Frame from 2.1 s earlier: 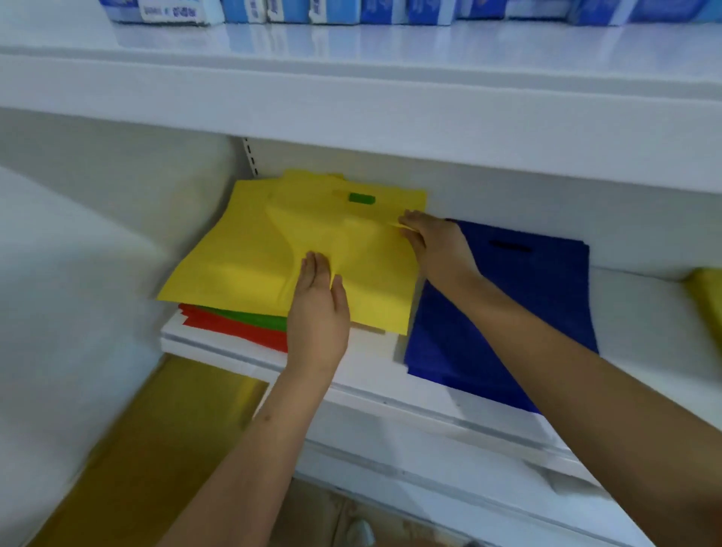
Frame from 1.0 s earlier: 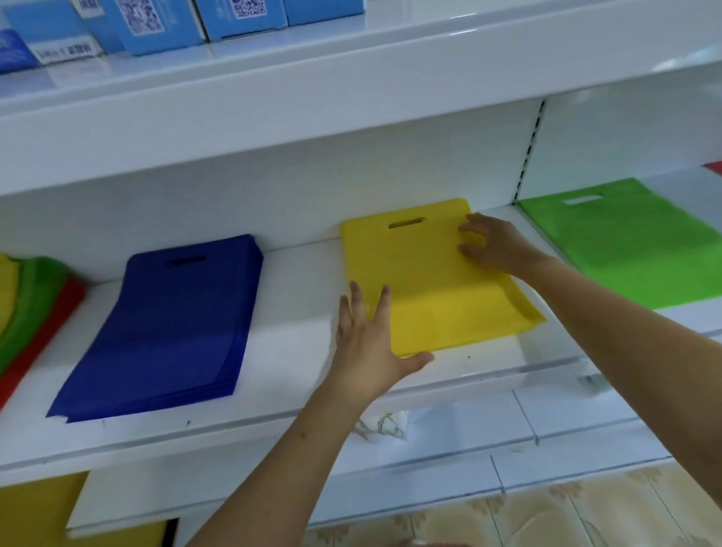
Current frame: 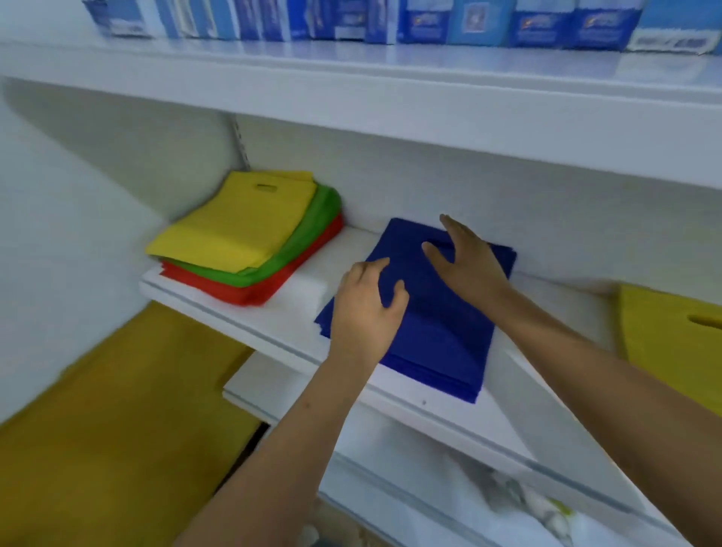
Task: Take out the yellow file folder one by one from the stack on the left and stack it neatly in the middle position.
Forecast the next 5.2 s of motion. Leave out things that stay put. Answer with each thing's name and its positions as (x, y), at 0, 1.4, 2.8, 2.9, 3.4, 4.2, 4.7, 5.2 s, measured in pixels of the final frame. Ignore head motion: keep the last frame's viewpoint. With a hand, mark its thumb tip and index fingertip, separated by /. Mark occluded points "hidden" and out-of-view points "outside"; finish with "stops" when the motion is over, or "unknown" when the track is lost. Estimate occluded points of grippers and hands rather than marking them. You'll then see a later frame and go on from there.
yellow bag-style folder: (240, 220) (266, 223) outside outside outside stops
yellow bag-style folder: hidden (220, 223) (220, 223) (220, 223) (220, 223) (220, 223) (228, 228) (278, 224)
left hand: (399, 280)/(386, 258) (237, 238)/(239, 226) (694, 421)/(640, 365) (689, 421)/(639, 366) (515, 325)/(494, 286) (184, 245)/(157, 234) (201, 252)/(197, 239) (249, 246)/(244, 226)
right hand: (425, 244)/(444, 214) (322, 210)/(319, 207) outside outside (559, 256)/(598, 232) (264, 225)/(287, 185) (278, 219)/(277, 213) (340, 201)/(335, 202)

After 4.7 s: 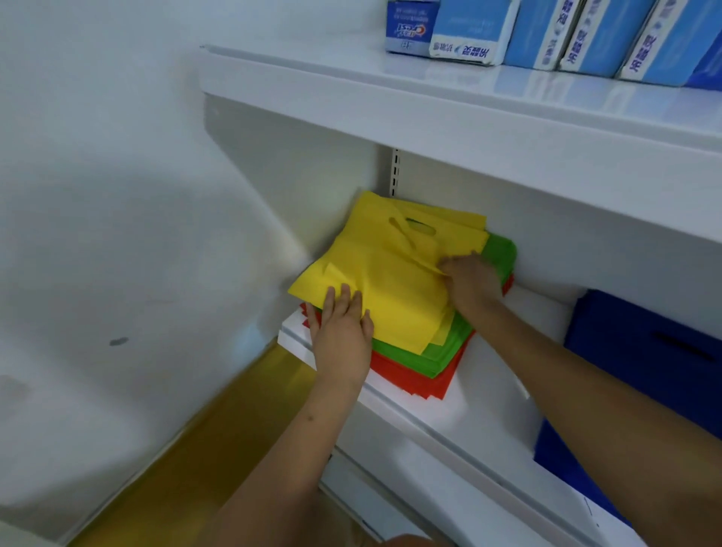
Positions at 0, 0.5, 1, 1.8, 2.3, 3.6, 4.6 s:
yellow bag-style folder: (389, 276) (493, 303) outside outside outside stops
yellow bag-style folder: hidden (369, 245) (369, 245) (369, 245) (369, 245) (391, 271) outside
left hand: (366, 309)/(355, 287) (468, 335)/(451, 301) outside outside outside (374, 318)/(340, 291) outside
right hand: (446, 271)/(439, 260) (577, 281)/(558, 276) outside outside outside (446, 267)/(456, 247) outside

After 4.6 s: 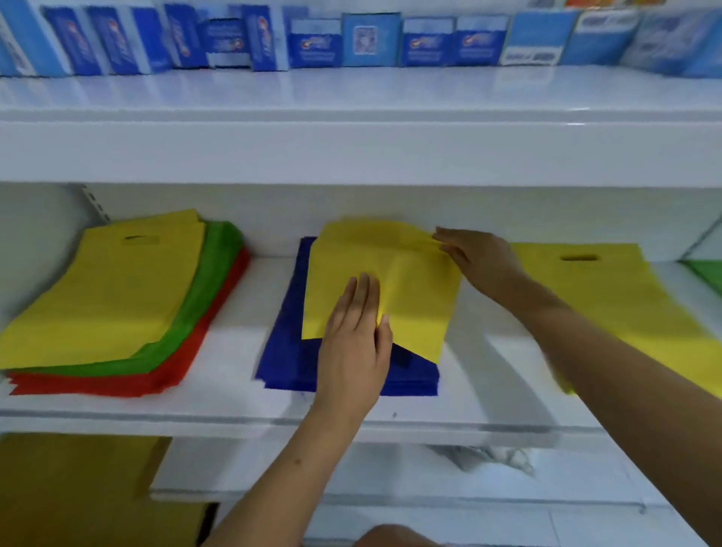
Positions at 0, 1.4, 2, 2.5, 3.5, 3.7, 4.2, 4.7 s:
yellow bag-style folder: (381, 284) (628, 311) (628, 311) (628, 311) (628, 311) (628, 311) (628, 311) outside
yellow bag-style folder: (113, 295) (113, 295) (113, 295) (113, 295) (319, 254) (478, 264) (646, 322) (645, 358)
left hand: (384, 313)/(372, 279) (560, 314)/(525, 283) (117, 342)/(85, 333) (68, 341)/(16, 338) (264, 263)/(245, 244) (403, 270)/(405, 272) (602, 335)/(615, 331) (692, 394)/(699, 389)
right hand: (446, 245)/(435, 233) (586, 254)/(606, 226) (219, 274)/(237, 231) (169, 279)/(202, 235) (395, 244)/(377, 218) (549, 268)/(533, 241) (707, 318)/(696, 289) (712, 285)/(721, 287)

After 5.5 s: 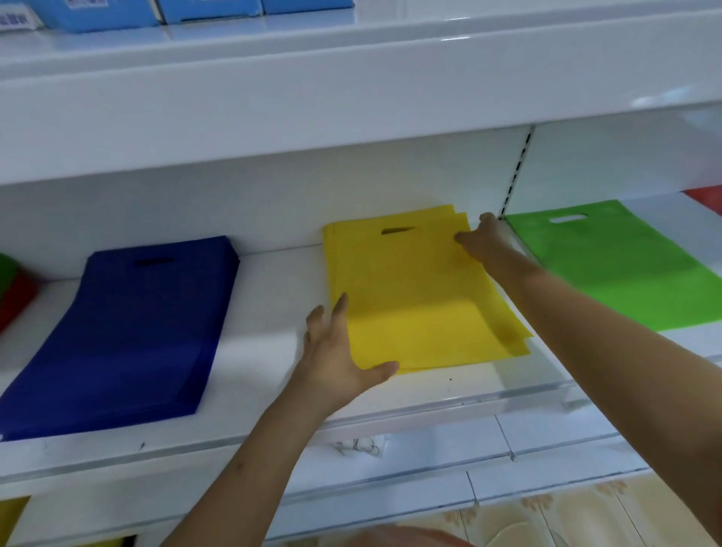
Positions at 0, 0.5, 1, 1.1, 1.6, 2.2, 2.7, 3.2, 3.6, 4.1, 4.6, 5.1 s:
yellow bag-style folder: (417, 293) (414, 289) (401, 280) (401, 280) (401, 280) (401, 280) (401, 280) (401, 280) hidden hidden hidden hidden
yellow bag-style folder: outside outside outside outside outside outside (68, 274) (371, 279) (408, 286) (410, 285) (429, 273) (429, 273)
left hand: (397, 365)/(345, 294) (404, 370)/(355, 300) (232, 319)/(201, 284) (140, 326)/(104, 292) outside outside outside (343, 321)/(338, 306) (407, 356)/(357, 301) (416, 365)/(371, 310) (175, 334)/(155, 298) outside
right hand: (459, 235)/(479, 222) (426, 231)/(448, 212) (234, 226)/(252, 195) (160, 238)/(179, 206) outside outside (110, 246)/(102, 228) (424, 252)/(440, 228) (464, 254)/(464, 239) (435, 272)/(457, 253) (200, 252)/(225, 219) outside

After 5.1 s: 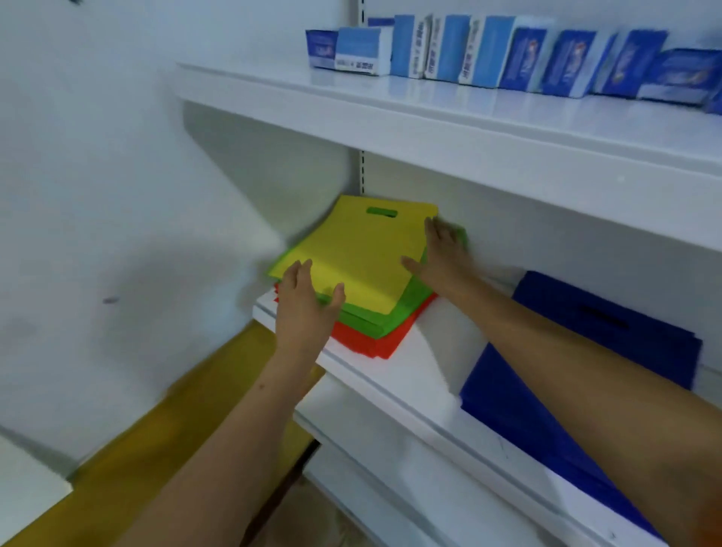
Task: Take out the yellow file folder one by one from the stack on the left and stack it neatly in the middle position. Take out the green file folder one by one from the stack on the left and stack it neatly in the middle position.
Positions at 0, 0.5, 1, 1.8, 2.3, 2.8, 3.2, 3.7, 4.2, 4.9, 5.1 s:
yellow bag-style folder: (361, 250) (360, 243) (457, 273) outside outside outside outside stops
green bag-style folder: hidden (346, 267) (346, 267) (346, 267) (346, 267) (346, 267) (346, 267) (346, 267) (345, 244) (440, 274) (613, 365)
left hand: (339, 285)/(307, 262) (326, 282)/(330, 274) (428, 252)/(400, 242) outside outside outside (643, 349)/(621, 319) (346, 248)/(335, 226) (355, 239)/(355, 224) (436, 237)/(430, 245) (550, 285)/(536, 293)
right hand: (402, 257)/(432, 217) (399, 262)/(398, 262) (534, 241)/(527, 229) outside outside outside outside (389, 305)/(420, 277) (369, 294)/(388, 275) (483, 333)/(474, 319) (642, 437)/(651, 405)

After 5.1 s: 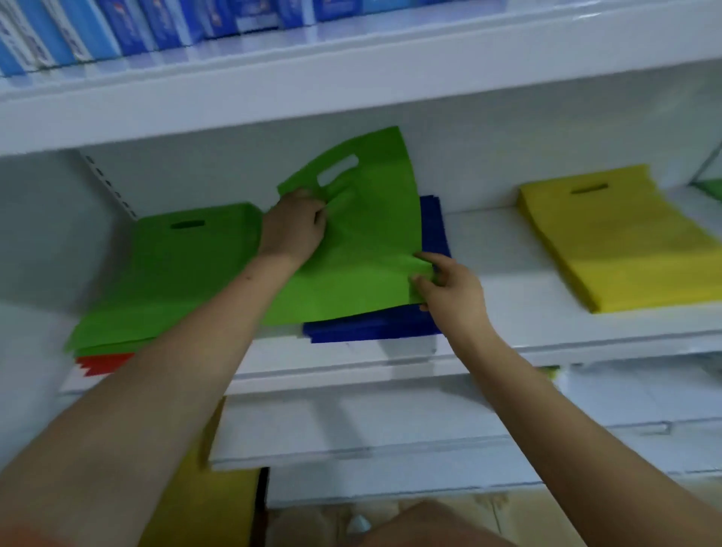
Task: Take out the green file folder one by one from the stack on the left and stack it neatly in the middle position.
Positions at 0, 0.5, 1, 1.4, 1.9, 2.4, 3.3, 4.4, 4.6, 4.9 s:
green bag-style folder: (344, 237) outside outside outside outside outside stops
green bag-style folder: (169, 276) (169, 276) (169, 276) (169, 276) (169, 276) (169, 276) (169, 276) (210, 280) (233, 252) (420, 216)
left hand: (323, 208)/(322, 221) (703, 220)/(689, 218) outside outside outside (633, 199)/(602, 182) (273, 245)/(261, 234) (174, 258)/(171, 270) (200, 222)/(196, 239) (403, 183)/(397, 202)
right hand: (419, 276)/(415, 253) outside outside outside outside outside (344, 257)/(348, 238) (210, 286)/(212, 279) (255, 256)/(253, 253) (485, 242)/(475, 225)

